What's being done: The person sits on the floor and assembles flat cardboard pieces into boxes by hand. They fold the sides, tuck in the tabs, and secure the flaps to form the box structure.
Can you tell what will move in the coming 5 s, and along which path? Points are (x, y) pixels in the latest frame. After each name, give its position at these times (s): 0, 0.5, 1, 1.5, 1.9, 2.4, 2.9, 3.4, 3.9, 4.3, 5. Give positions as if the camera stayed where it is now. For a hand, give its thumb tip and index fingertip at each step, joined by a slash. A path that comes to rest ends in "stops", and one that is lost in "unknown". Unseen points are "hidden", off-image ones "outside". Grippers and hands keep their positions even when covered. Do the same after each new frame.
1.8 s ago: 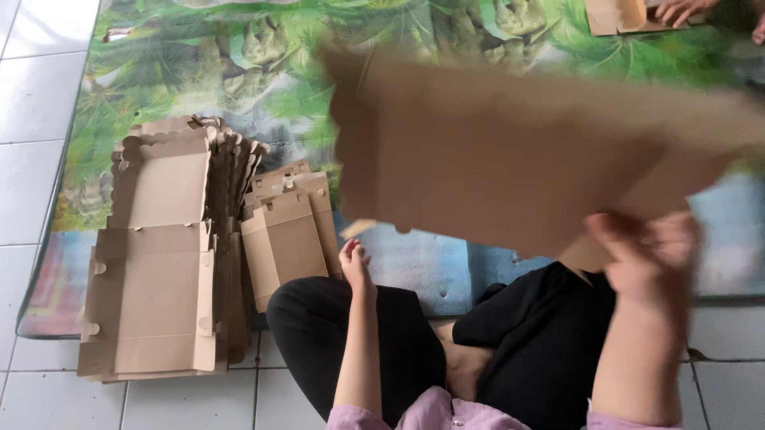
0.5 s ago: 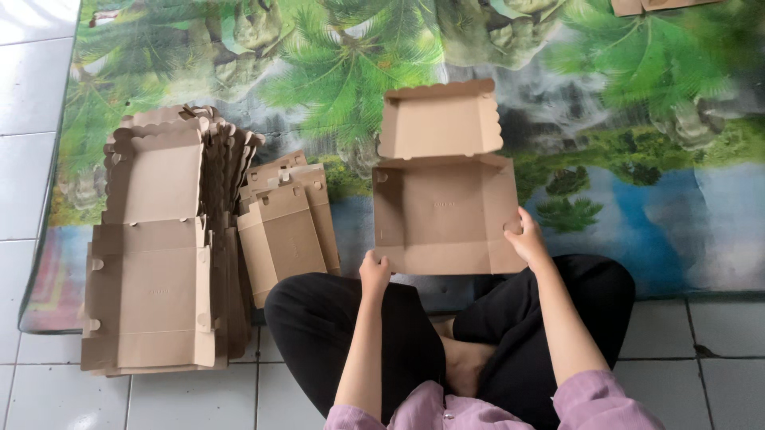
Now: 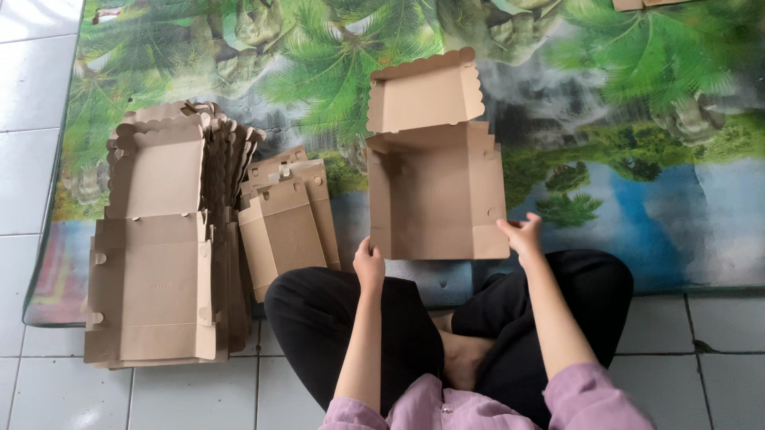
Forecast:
left hand: (374, 248)/(372, 238) (422, 277)/(403, 246) (413, 280)/(402, 249) (410, 277)/(402, 248) (411, 278)/(403, 248) (411, 279)/(402, 247) (408, 277)/(402, 247) (410, 278)/(402, 246) (408, 277)/(401, 247) (401, 283)/(399, 259) (400, 288)/(398, 261)
right hand: (497, 218)/(526, 214) (474, 254)/(484, 245) (471, 275)/(462, 237) (473, 271)/(462, 231) (473, 279)/(465, 243) (470, 283)/(464, 252) (473, 265)/(465, 230) (475, 283)/(467, 255) (425, 271)/(406, 249) (412, 261)/(400, 244) (405, 260)/(393, 242)

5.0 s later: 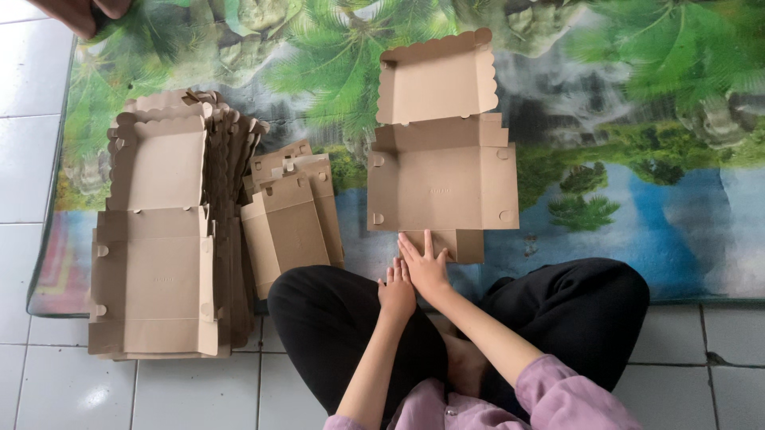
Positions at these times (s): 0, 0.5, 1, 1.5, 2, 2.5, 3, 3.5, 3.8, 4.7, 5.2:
brown cardboard box blank with scalloped lid: (439, 152) (439, 152) (437, 152) (438, 152) (437, 151) (438, 154) (436, 151) (437, 156) (436, 158) (427, 159) (425, 160)
left hand: (405, 290)/(404, 262) (403, 288)/(403, 264) (404, 282)/(402, 262) (403, 287)/(403, 262) (405, 287)/(403, 263) (404, 291)/(402, 262) (406, 276)/(405, 255) (445, 285)/(458, 256) (447, 283)/(462, 264) stops
right hand: (410, 261)/(399, 243) (415, 269)/(400, 255) (408, 267)/(397, 250) (404, 263)/(393, 240) (419, 281)/(401, 260) (484, 265)/(469, 235) (480, 277)/(469, 238) (481, 283)/(466, 256) (505, 261)/(505, 241) (469, 264)/(467, 226) (478, 224)/(467, 194)

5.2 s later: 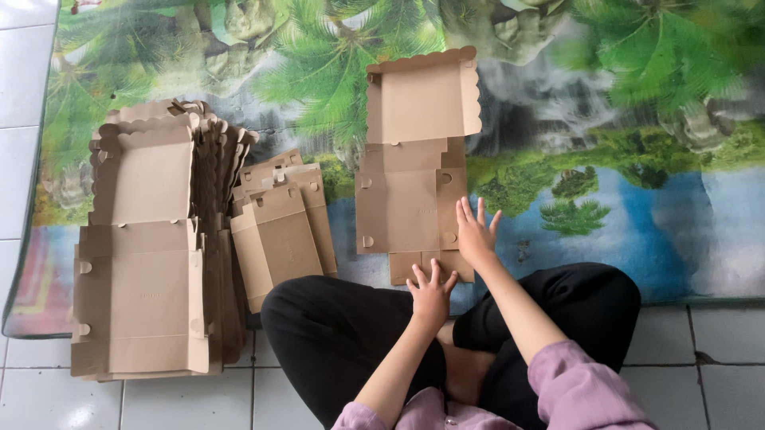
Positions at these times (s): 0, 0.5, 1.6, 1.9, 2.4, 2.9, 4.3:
right hand: (471, 233)/(459, 203) (468, 202)/(456, 177) (459, 181)/(456, 152) (459, 203)/(458, 175) (466, 244)/(459, 217) (459, 272)/(462, 240) (466, 215)/(456, 191)

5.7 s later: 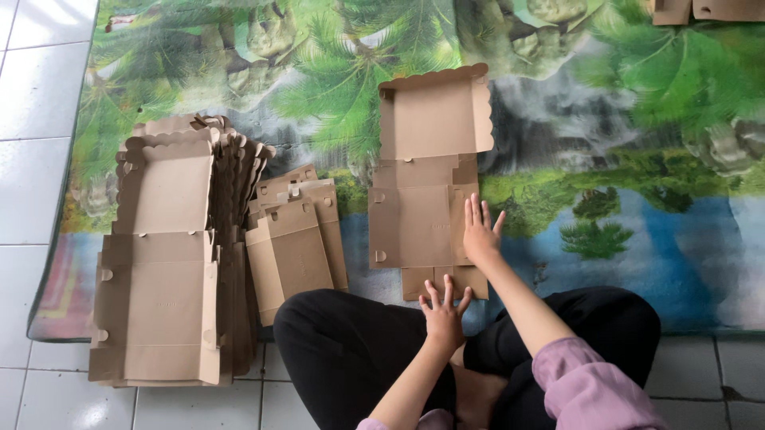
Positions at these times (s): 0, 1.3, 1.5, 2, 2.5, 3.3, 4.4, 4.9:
brown cardboard box blank with scalloped lid: (430, 184) (430, 187) (429, 187) (428, 186) (430, 184) (429, 185) (440, 205) (439, 204)
left hand: (454, 337)/(469, 292) (452, 328)/(470, 293) (454, 331)/(471, 294) (454, 331)/(471, 293) (457, 334)/(471, 291) (456, 334)/(471, 291) (461, 344)/(478, 315) (407, 286)/(408, 265)
right hand: (476, 229)/(468, 202) (476, 293)/(475, 258) (473, 283)/(473, 244) (478, 235)/(469, 210) (477, 211)/(469, 189) (478, 247)/(470, 218) (484, 286)/(475, 264) (480, 296)/(473, 261)

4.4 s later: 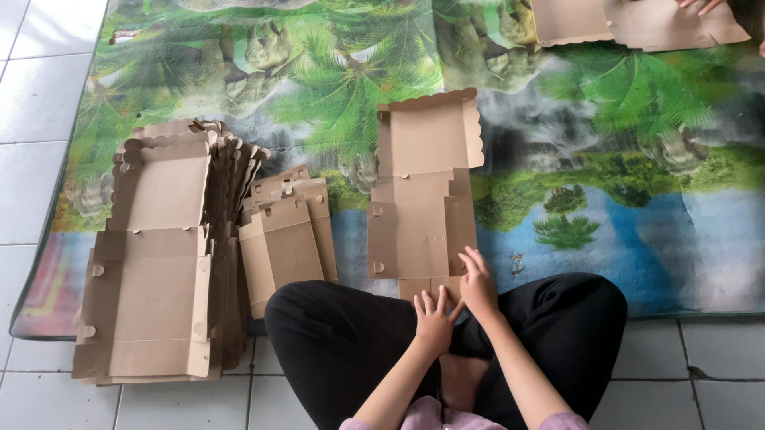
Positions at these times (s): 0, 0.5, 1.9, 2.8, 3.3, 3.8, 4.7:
left hand: (447, 331)/(463, 303) (395, 278)/(396, 258) (415, 299)/(414, 271) (420, 303)/(411, 267) (419, 304)/(415, 273) (421, 300)/(414, 273) (412, 298)/(411, 277)
right hand: (468, 276)/(459, 255) (465, 287)/(457, 254) (428, 281)/(402, 260) (434, 255)/(416, 215) (420, 287)/(398, 267) (412, 269)/(398, 248) (417, 237)/(396, 214)

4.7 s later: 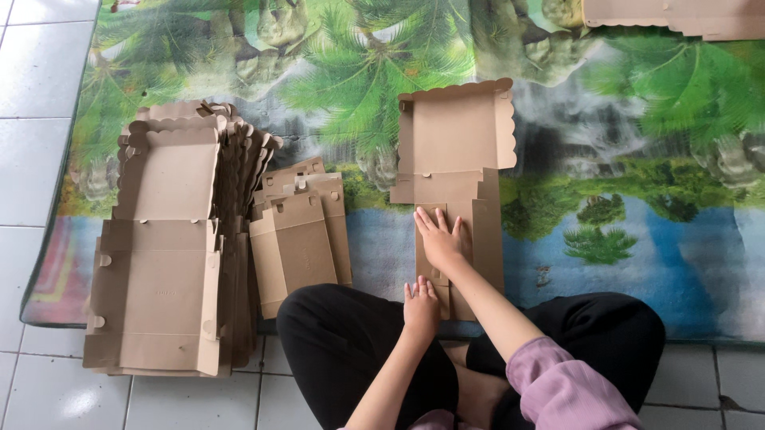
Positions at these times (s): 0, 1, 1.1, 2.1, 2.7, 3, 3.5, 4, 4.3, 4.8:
left hand: (428, 304)/(428, 282) (432, 314)/(428, 283) (432, 314)/(428, 282) (427, 322)/(426, 295) (432, 320)/(428, 296) (433, 322)/(428, 298) (438, 314)/(430, 301) (432, 314)/(431, 308) (434, 314)/(431, 306) (438, 317)/(431, 306)
right hand: (437, 242)/(416, 215) (434, 251)/(416, 224) (435, 254)/(416, 226) (434, 281)/(420, 248) (429, 302)/(420, 278) (432, 309)/(418, 285) (427, 297)/(416, 266) (434, 269)/(414, 242) (439, 258)/(414, 227) (435, 238)/(414, 208)

